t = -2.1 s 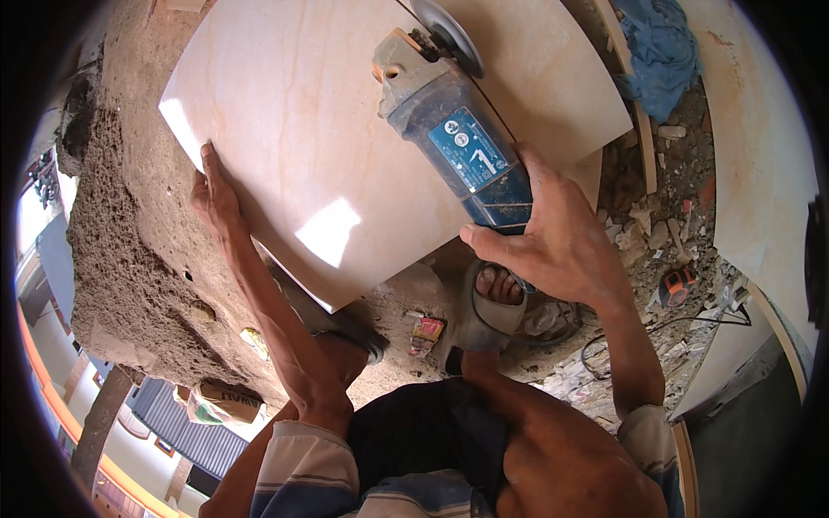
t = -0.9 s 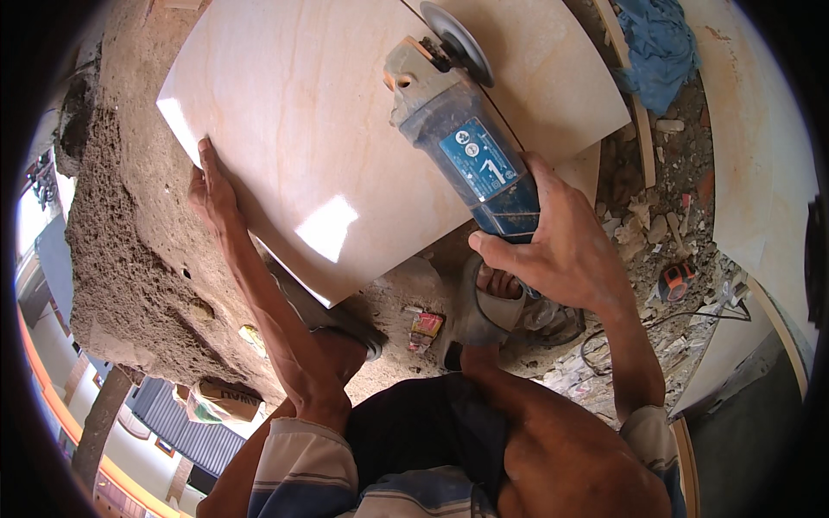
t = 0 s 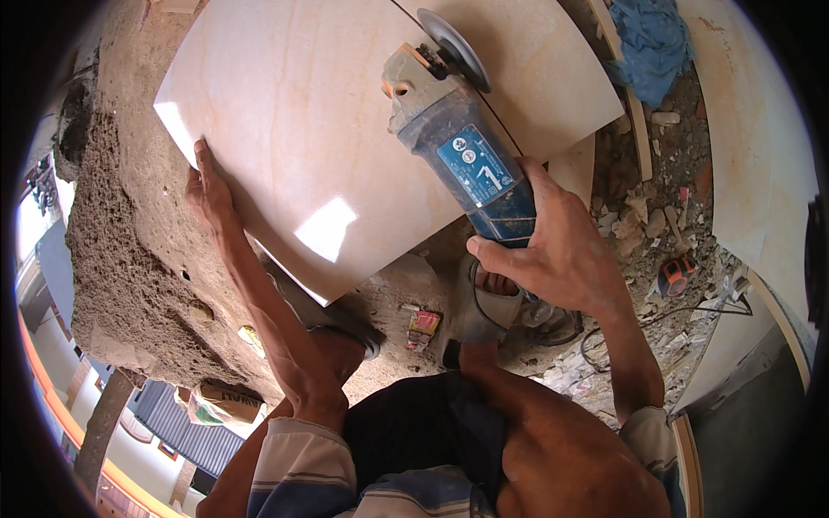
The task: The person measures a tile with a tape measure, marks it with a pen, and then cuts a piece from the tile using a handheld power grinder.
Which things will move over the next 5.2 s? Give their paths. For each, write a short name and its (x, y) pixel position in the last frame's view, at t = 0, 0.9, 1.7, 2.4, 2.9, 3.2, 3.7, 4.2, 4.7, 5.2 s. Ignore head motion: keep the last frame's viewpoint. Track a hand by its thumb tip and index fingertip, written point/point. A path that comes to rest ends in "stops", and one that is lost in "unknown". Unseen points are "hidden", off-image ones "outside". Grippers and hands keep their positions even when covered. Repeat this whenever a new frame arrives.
blue angle grinder: (464, 145) (472, 156) (485, 173) (487, 178) (491, 184) (496, 190) (502, 197) (515, 221) (525, 242) (535, 255)
left hand: (199, 142)/(218, 165) (201, 139)/(218, 161) (200, 139)/(215, 156) (200, 138)/(214, 156) (200, 137)/(215, 154) (200, 136)/(213, 153) (200, 136)/(219, 156) (201, 134)/(214, 152) stops
right hand: (478, 241)/(506, 182) (486, 253)/(513, 185) (496, 270)/(522, 204) (497, 272)/(523, 204) (500, 276)/(526, 209) (505, 280)/(527, 218) (507, 289)/(529, 227) (520, 307)/(540, 246) (527, 323)/(547, 261) (535, 329)/(555, 272)

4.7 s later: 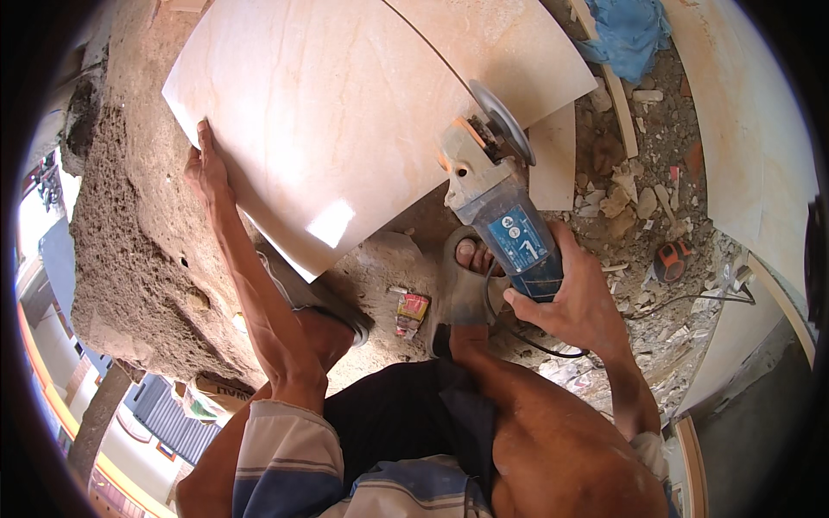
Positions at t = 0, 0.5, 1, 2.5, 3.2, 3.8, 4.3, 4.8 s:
blue angle grinder: (506, 214) (519, 229) (520, 226) (481, 173) (477, 169) (478, 172) (482, 174) (486, 178)
right hand: (510, 295)/(531, 235) (521, 305)/(540, 247) (519, 301)/(538, 249) (487, 256)/(510, 200) (485, 251)/(508, 196) (489, 255)/(510, 196) (490, 257)/(512, 202) (492, 261)/(509, 204)

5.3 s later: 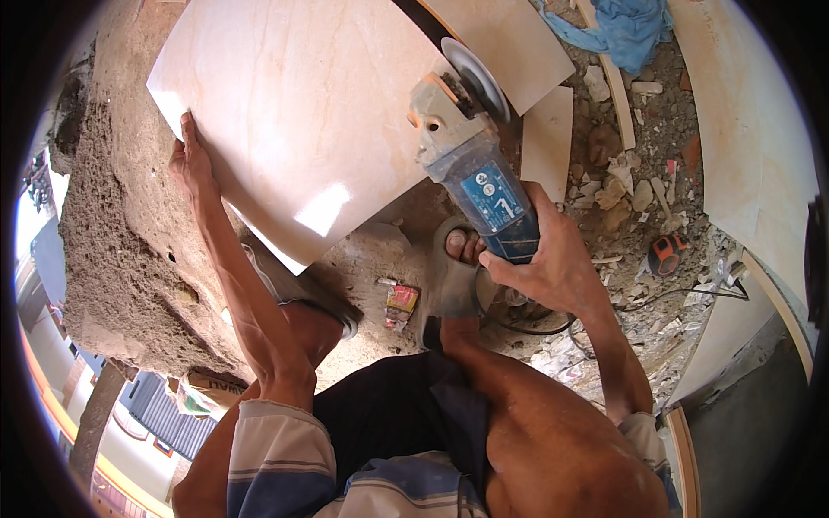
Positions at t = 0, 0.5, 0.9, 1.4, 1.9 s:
blue angle grinder: (479, 171) (485, 181) (493, 193) (523, 145) (545, 58)
large cream marbled tile: (317, 105) (317, 104) (316, 102) (308, 75) (308, 75)
left hand: (188, 113)/(201, 126) (188, 113)/(204, 131) (186, 113)/(202, 135) (190, 113)/(197, 137) (553, 117)/(538, 91)
right hand: (485, 258)/(505, 199) (493, 264)/(511, 208) (497, 273)/(515, 213) (503, 268)/(530, 192) (489, 187)/(539, 120)

